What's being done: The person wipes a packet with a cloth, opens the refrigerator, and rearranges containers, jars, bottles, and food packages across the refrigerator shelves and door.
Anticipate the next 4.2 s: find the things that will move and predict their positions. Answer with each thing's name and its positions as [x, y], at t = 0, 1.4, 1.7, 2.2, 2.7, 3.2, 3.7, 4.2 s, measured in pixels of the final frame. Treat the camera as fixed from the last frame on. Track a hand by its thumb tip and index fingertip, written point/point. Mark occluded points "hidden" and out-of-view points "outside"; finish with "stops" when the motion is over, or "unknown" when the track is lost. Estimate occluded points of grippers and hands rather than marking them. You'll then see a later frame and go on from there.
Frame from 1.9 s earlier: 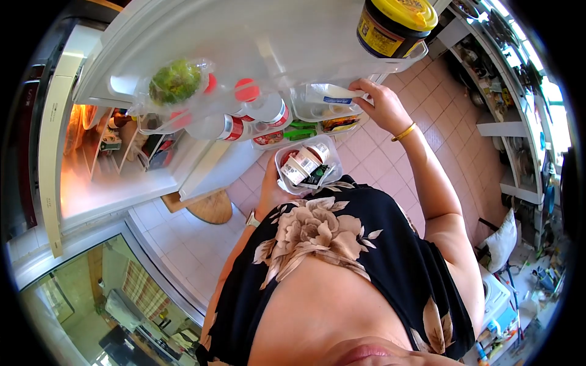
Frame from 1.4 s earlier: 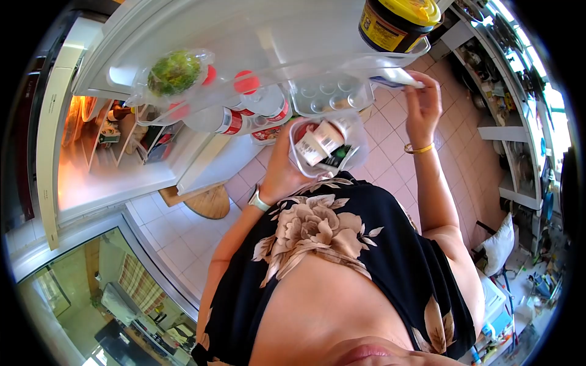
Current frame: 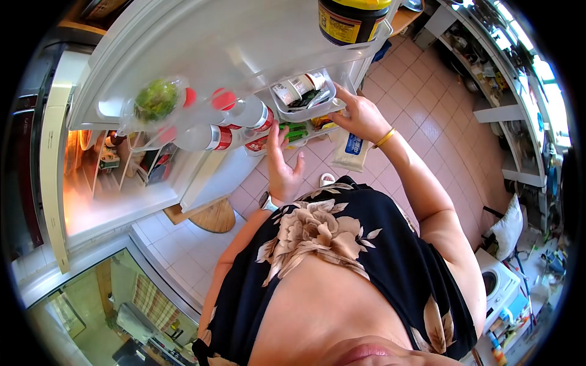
clear plastic tub of small jars and sachets: [303, 92] [301, 91] [300, 90] [299, 85] [291, 94] stops
white packet with blue label: [352, 148] [346, 86] [358, 77] [333, 80] [327, 83] stops
left hand: [302, 153]/[278, 125] [312, 111]/[319, 102] [315, 110]/[319, 101] [312, 108]/[318, 99] [311, 121]/[314, 104] [144, 114]/[130, 89] [176, 140]/[154, 87] [205, 170]/[199, 164]
right hand: [333, 116]/[330, 83] [352, 98]/[357, 87] [358, 77]/[370, 60] [338, 94]/[335, 72] [344, 95]/[343, 72] [354, 108]/[349, 101] [316, 129]/[310, 125] [313, 145]/[311, 137]

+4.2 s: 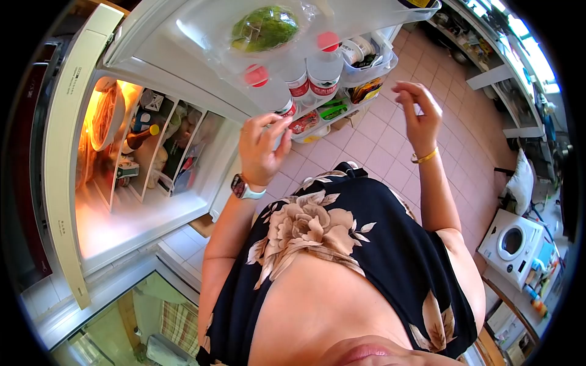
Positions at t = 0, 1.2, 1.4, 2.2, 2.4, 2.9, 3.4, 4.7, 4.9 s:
brown sauce bottle with yellow cap: [140, 137] [141, 137] [141, 142] [139, 146] [134, 148] [135, 151] [138, 146] stops
left hand: [288, 130]/[290, 117] [147, 127]/[152, 125] [147, 138]/[152, 136] [146, 146]/[149, 146] [139, 143]/[139, 144] [140, 155]/[144, 155] [148, 143]/[149, 146] stops
right hand: [404, 91]/[400, 84] [350, 110]/[347, 105] [359, 115]/[356, 110] [365, 121]/[362, 118] [368, 120]/[364, 119] [354, 119]/[350, 117] [344, 120]/[341, 118] [335, 131]/[332, 129] [330, 132]/[327, 129]

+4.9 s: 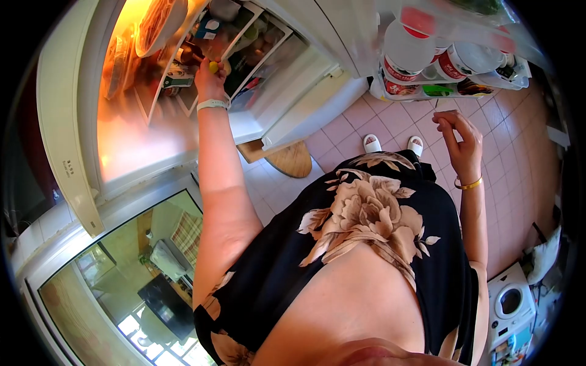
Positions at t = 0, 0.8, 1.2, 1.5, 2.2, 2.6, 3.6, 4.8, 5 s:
brown sauce bottle with yellow cap: [196, 57] [197, 51] [199, 47] [199, 46] [203, 59] [217, 74] [340, 103] [348, 117] [347, 117]
left hand: [205, 59]/[210, 59] [209, 49]/[214, 48] [209, 41]/[215, 41] [210, 51]/[195, 50] [211, 58]/[209, 50] [231, 83]/[227, 78] [223, 33]/[222, 26] [189, 69]/[202, 64] [185, 64]/[195, 60]
right hand: [441, 121]/[439, 116] [435, 123]/[433, 119] [436, 126]/[433, 122] [438, 128]/[436, 124] [429, 132]/[427, 129] [358, 125]/[350, 110] [331, 96]/[331, 99] [337, 122]/[340, 110] [336, 124]/[340, 111]

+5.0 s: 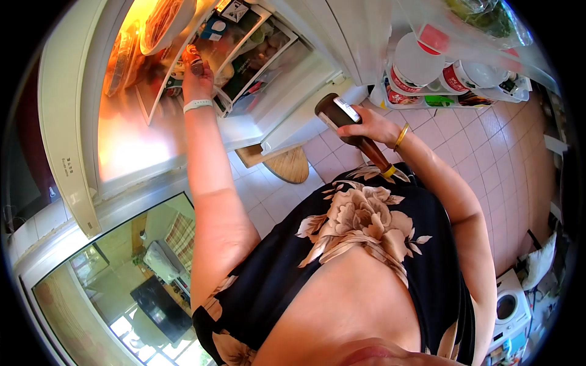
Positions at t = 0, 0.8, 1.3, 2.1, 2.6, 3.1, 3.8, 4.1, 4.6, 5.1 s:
brown sauce bottle with yellow cap: [350, 126] [324, 88] [279, 44] [222, 19] [224, 10] [235, 13] [317, 92] [335, 103] [357, 123] [374, 127]
left hand: [188, 65]/[198, 61] [326, 108]/[327, 95] [285, 57]/[290, 52] [210, 9]/[223, 2] [202, 4]/outside [224, 10]/[235, 10] [316, 136]/[324, 126] [344, 148]/[345, 136] [223, 28]/[196, 27] [197, 17]/[187, 21]
right hand: [339, 132]/[342, 119] [307, 92]/[322, 70] [304, 104]/[300, 64] [388, 142]/[387, 128] [394, 157]/[394, 147] [392, 154]/[390, 145] [343, 114]/[337, 103] [324, 113]/[328, 105] [361, 148]/[361, 124] [377, 153]/[377, 131]

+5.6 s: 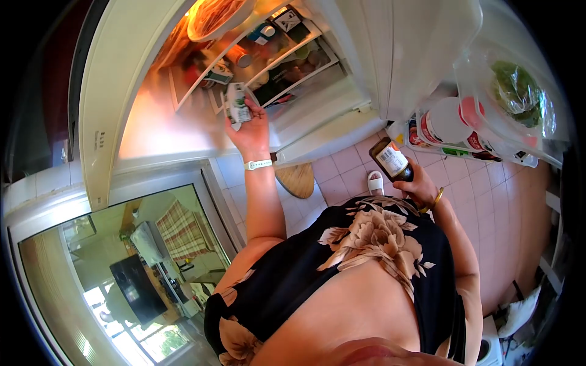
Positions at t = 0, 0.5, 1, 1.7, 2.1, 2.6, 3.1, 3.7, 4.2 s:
brown sauce bottle with yellow cap: [393, 163] [394, 167] [396, 167] [398, 169] [399, 172] [401, 183] [401, 186] [398, 183] [397, 180]
small white and green carton: [238, 103] [216, 100] [226, 107] [211, 93] stops
left hand: [225, 117]/[239, 98] [214, 112]/[216, 101] [229, 109]/[222, 100] [227, 89]/[198, 98] [270, 52]/[253, 41] [266, 0]/[260, 1] [260, 9]/[254, 9] [260, 25]/[253, 29] [250, 29]/[245, 30]
right hand: [394, 184]/[395, 160] [394, 190]/[395, 169] [395, 190]/[397, 170] [395, 189]/[399, 168] [397, 192]/[402, 177] [396, 204]/[405, 187] [396, 207]/[404, 191] [393, 205]/[401, 185] [394, 202]/[400, 182]

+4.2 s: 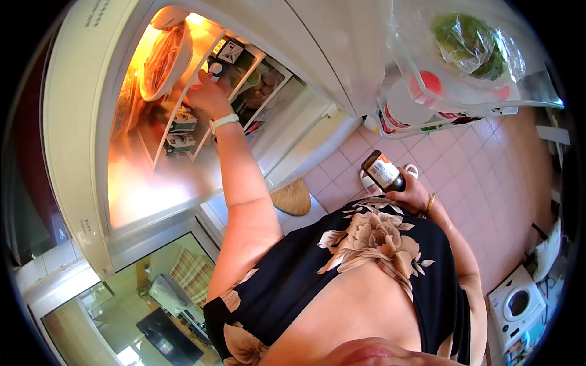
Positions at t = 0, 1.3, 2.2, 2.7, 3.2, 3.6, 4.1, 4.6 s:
clear coconut water bottle: hidden [135, 138] [135, 151] [129, 145] stops
left hand: [198, 70]/[195, 71] [115, 150]/[107, 161] [130, 132]/[103, 156] [226, 76]/[208, 70] [221, 54]/[213, 60] [212, 58]/[205, 62] [204, 58]/[197, 60] [205, 75]/[191, 73]

